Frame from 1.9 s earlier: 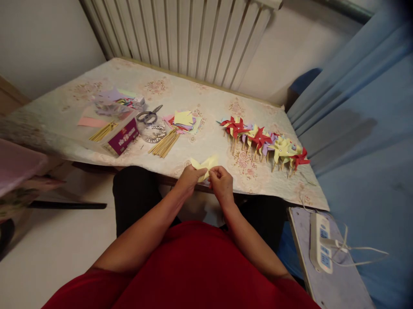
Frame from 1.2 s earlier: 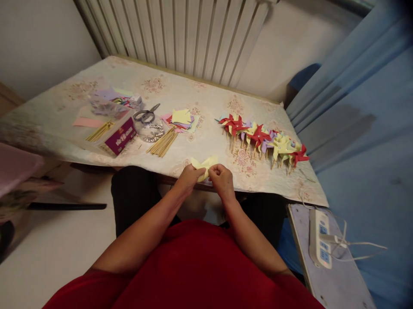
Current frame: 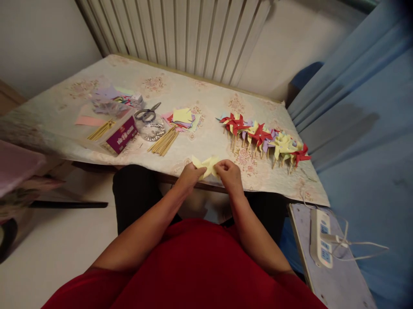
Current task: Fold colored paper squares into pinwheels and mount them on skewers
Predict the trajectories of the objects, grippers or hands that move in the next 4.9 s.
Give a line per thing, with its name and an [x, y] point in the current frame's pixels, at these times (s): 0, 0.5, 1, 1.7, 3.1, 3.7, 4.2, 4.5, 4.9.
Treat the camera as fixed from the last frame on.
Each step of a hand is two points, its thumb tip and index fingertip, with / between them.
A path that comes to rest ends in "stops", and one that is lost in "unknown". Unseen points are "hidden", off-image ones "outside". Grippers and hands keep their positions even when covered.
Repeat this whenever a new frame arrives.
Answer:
yellow paper pinwheel: [207, 167] [209, 170] [210, 173] [212, 175] [209, 168] stops
left hand: [209, 169]/[210, 164] [210, 173]/[211, 170] [211, 174]/[213, 171] [207, 176]/[208, 175] [212, 170]/[211, 167] stops
right hand: [217, 165]/[217, 168] [214, 171]/[211, 170] [210, 173]/[209, 170] [217, 172]/[216, 167] [212, 169]/[212, 170] stops

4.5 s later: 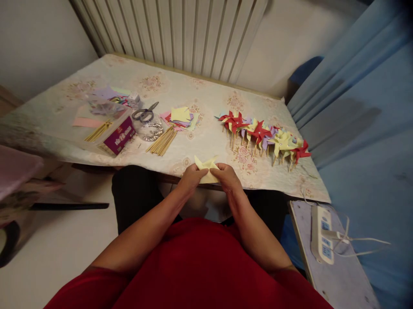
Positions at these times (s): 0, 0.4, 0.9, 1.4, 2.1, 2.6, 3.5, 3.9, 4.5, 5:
right hand: [210, 170]/[210, 171] [210, 170]/[210, 171] [215, 170]/[215, 166] [222, 173]/[221, 172] [224, 173]/[219, 172] [219, 173]/[215, 173] [212, 172]/[212, 175] stops

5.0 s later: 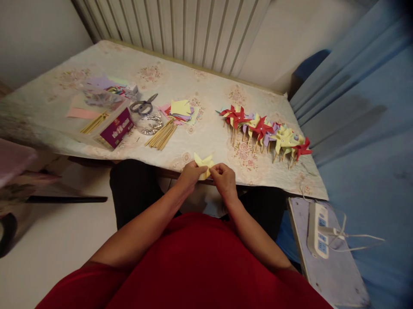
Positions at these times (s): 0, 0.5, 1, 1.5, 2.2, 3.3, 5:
yellow paper pinwheel: [205, 165] [205, 165] [206, 165] [209, 167] [210, 169] [202, 149] hidden
left hand: [209, 167]/[211, 163] [210, 168]/[212, 164] [209, 168]/[211, 164] [210, 168]/[211, 164] [213, 171]/[214, 167] [201, 150]/[203, 148] unknown
right hand: [211, 169]/[211, 172] [212, 169]/[211, 172] [214, 167]/[215, 171] [220, 161]/[216, 167] [213, 170]/[213, 172] [217, 160]/[218, 163] [145, 127]/[144, 125]

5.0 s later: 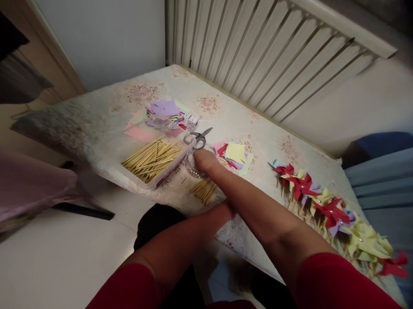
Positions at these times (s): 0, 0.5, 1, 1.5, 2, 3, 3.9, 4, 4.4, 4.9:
small metal pin: hidden hidden [249, 164] hidden hidden hidden hidden hidden hidden [258, 198]
right hand: [198, 164]/[196, 159] [199, 163]/[197, 159] [253, 171]/[250, 171] [261, 228]/[255, 228] [260, 223]/[256, 225] [260, 222]/[255, 222] [258, 220]/[255, 222] [258, 220]/[255, 221] [266, 224]/[263, 227] [263, 202]/[259, 204]

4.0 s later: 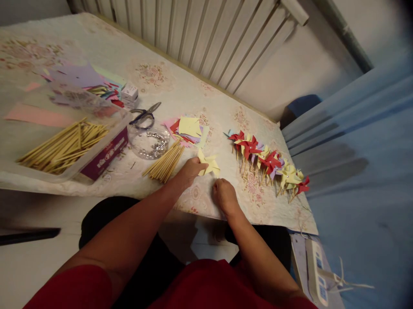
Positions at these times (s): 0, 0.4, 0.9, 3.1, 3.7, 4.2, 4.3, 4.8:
right hand: [216, 185]/[215, 188] [221, 187]/[219, 189] [214, 168]/[212, 171] [212, 168]/[211, 171] stops

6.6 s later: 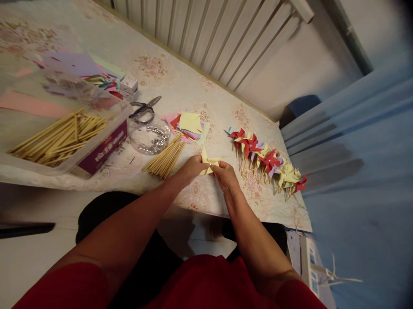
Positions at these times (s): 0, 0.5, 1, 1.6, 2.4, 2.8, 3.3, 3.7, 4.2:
yellow paper pinwheel: [209, 163] [210, 163] [217, 169] [237, 179] [236, 183] stops
left hand: [211, 167]/[214, 163] [212, 167]/[214, 164] [212, 161]/[210, 169] [207, 174]/[207, 176] [231, 184]/[229, 188] [229, 188]/[228, 190] [229, 183]/[227, 189] [230, 186]/[228, 193] [227, 191]/[227, 194]
right hand: [211, 166]/[212, 166] [212, 166]/[214, 167] [218, 169]/[219, 170] [237, 178]/[238, 179] [238, 184]/[239, 187] [237, 184]/[237, 186] stops

